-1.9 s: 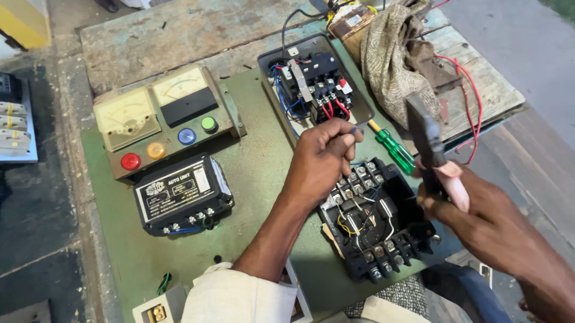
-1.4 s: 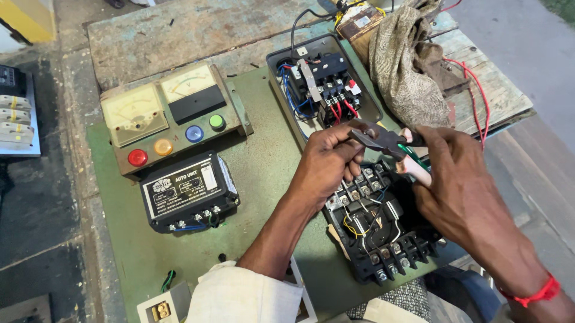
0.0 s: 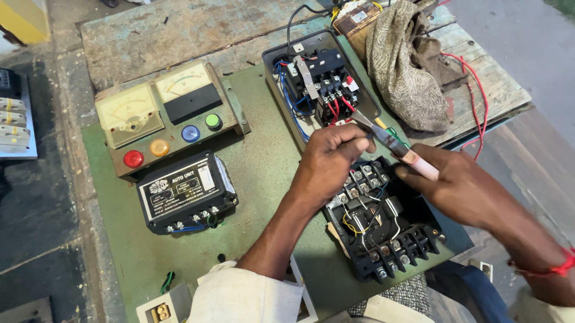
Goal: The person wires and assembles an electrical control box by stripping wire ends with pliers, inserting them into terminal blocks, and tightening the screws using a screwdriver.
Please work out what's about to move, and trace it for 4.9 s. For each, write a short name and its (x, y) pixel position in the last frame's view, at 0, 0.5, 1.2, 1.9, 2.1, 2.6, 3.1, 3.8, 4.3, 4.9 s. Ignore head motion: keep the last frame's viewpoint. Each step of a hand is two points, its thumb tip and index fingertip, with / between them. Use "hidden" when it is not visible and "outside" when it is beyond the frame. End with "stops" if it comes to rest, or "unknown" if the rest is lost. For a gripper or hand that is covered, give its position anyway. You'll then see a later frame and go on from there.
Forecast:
pink-handled pliers: (406, 155) (460, 161) (447, 165) (411, 156) (413, 156) (414, 159) (413, 165) (405, 182) (373, 188) (375, 181)
left hand: (367, 143)/(373, 149) (369, 148)/(380, 141) (365, 144)/(373, 143) (367, 144)/(379, 136) (366, 145)/(380, 138) (371, 143)/(380, 141) (369, 145)/(370, 147) (380, 135)/(367, 147) (373, 125)/(356, 151) (370, 122)/(353, 153)
right hand: (398, 172)/(409, 171) (443, 178)/(449, 187) (440, 191)/(442, 189) (418, 180)/(424, 135) (419, 180)/(424, 143) (415, 176)/(427, 152) (411, 198)/(421, 176) (373, 177)/(376, 169) (352, 169)/(354, 163) (351, 165)/(354, 160)

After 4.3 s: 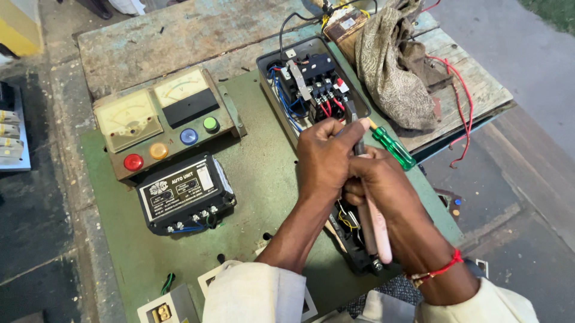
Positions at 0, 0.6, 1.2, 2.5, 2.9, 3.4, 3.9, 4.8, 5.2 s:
pink-handled pliers: (366, 184) (366, 177) (375, 175) (392, 173) (360, 181) (410, 179) (377, 209) (383, 209) (383, 209)
thin blue wire: hidden hidden hidden hidden hidden (344, 128) (358, 125) (367, 140) (366, 139)
left hand: (363, 124)/(348, 149) (360, 121)/(345, 151) (342, 125)/(345, 136) (353, 127)/(356, 146) (342, 111)/(349, 140) (333, 129)/(337, 149) (354, 133)/(364, 133) (344, 143)/(364, 136) (344, 144)/(362, 136)
right hand: (345, 167)/(347, 161) (344, 163)/(346, 158) (360, 172)/(351, 158) (366, 172)/(365, 160) (339, 166)/(339, 159) (384, 162)/(380, 136) (364, 216)/(370, 173) (389, 125)/(378, 147) (384, 143)/(381, 136)

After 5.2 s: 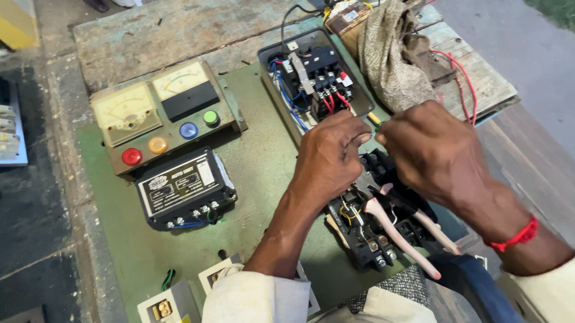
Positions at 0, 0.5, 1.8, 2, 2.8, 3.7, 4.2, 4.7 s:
pink-handled pliers: (388, 206) (388, 206) (388, 206) (388, 206) (391, 205) (436, 163) (449, 192) (440, 166)
thin blue wire: (373, 135) (370, 132) (374, 132) (374, 133) (362, 122) (365, 131) stops
left hand: (349, 140)/(368, 131) (357, 137)/(369, 130) (365, 138)/(374, 132) (360, 139)/(374, 137) (356, 124)/(362, 123) (363, 133)/(370, 127) stops
right hand: (391, 139)/(388, 132) (387, 148)/(395, 120) (395, 146)/(391, 127) (385, 133)/(388, 135) (380, 219)/(388, 180) (453, 191)/(444, 134) (474, 214)/(430, 197) (454, 195)/(454, 143)

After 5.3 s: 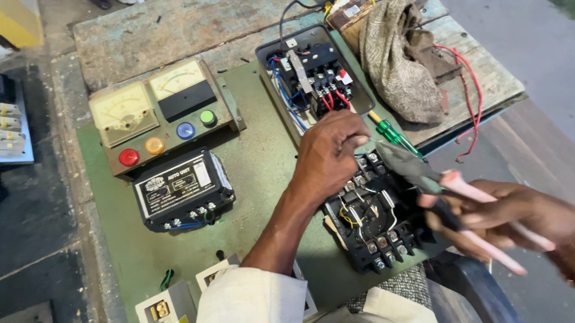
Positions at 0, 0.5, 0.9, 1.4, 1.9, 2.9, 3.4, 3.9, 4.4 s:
pink-handled pliers: (445, 195) (471, 176) (452, 175) (432, 181) (424, 181) (454, 179) (449, 186) (432, 210) (404, 212)
thin blue wire: (368, 137) (377, 135) (378, 135) hidden hidden (381, 142) (381, 144) (373, 140) (365, 137)
left hand: (362, 137)/(362, 136) (370, 139)/(375, 133) (370, 138)/(376, 134) (382, 159)/(400, 128) (380, 159)/(404, 131) (374, 146)/(382, 141) (376, 147)/(382, 143) (365, 142)/(374, 138) (360, 143)/(373, 134)
right hand: (459, 226)/(429, 209) (495, 209)/(440, 183) (476, 211)/(427, 178) (456, 219)/(404, 183) (440, 214)/(397, 181) (471, 210)/(457, 156) (458, 229)/(447, 188) (450, 251)/(432, 211) (415, 241)/(408, 193)

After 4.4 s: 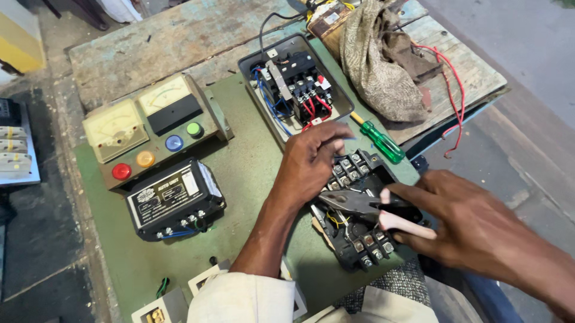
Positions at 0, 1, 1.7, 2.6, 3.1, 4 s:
pink-handled pliers: (388, 210) (371, 222) stops
green-handled screwdriver: (370, 132) (370, 132) (374, 129) (427, 94) (438, 81) (430, 81)
thin blue wire: (344, 138) (347, 149) (338, 158) stops
left hand: (340, 144)/(352, 135) (333, 148)/(344, 136) (326, 164)/(336, 142) (324, 164)/(334, 148) stops
right hand: (400, 238)/(392, 191) (356, 152)/(366, 156) (381, 145)/(387, 135) (431, 58)/(422, 58) (467, 37)/(440, 48) (473, 47)/(445, 54)

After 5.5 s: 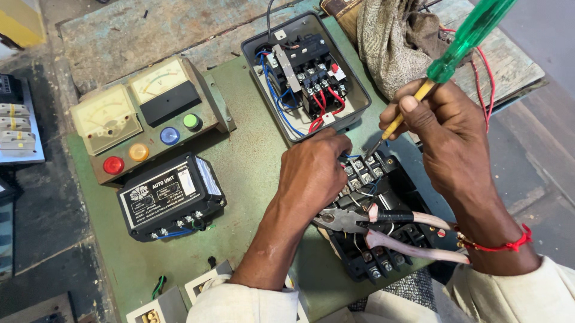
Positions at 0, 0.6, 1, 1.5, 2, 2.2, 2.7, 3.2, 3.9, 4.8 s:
green-handled screwdriver: (440, 72) (438, 73) (439, 73) (435, 79) (424, 91) (420, 95) (416, 110) (414, 120) (410, 117) (407, 104)
left hand: (331, 162)/(347, 150) (330, 161)/(348, 150) (331, 161)/(351, 151) (331, 163)/(351, 151) (332, 161)/(351, 150) (332, 161)/(352, 151) (333, 161)/(350, 149) (333, 162)/(351, 149) (335, 158)/(352, 147) (407, 123)/(406, 99)
right hand: (407, 99)/(399, 98) (407, 101)/(399, 98) (405, 103)/(398, 98) (400, 113)/(394, 105) (393, 123)/(389, 114) (391, 125)/(386, 116) (377, 142)/(391, 123) (375, 152)/(375, 134) (370, 152)/(372, 136) (492, 37)/(393, 78)

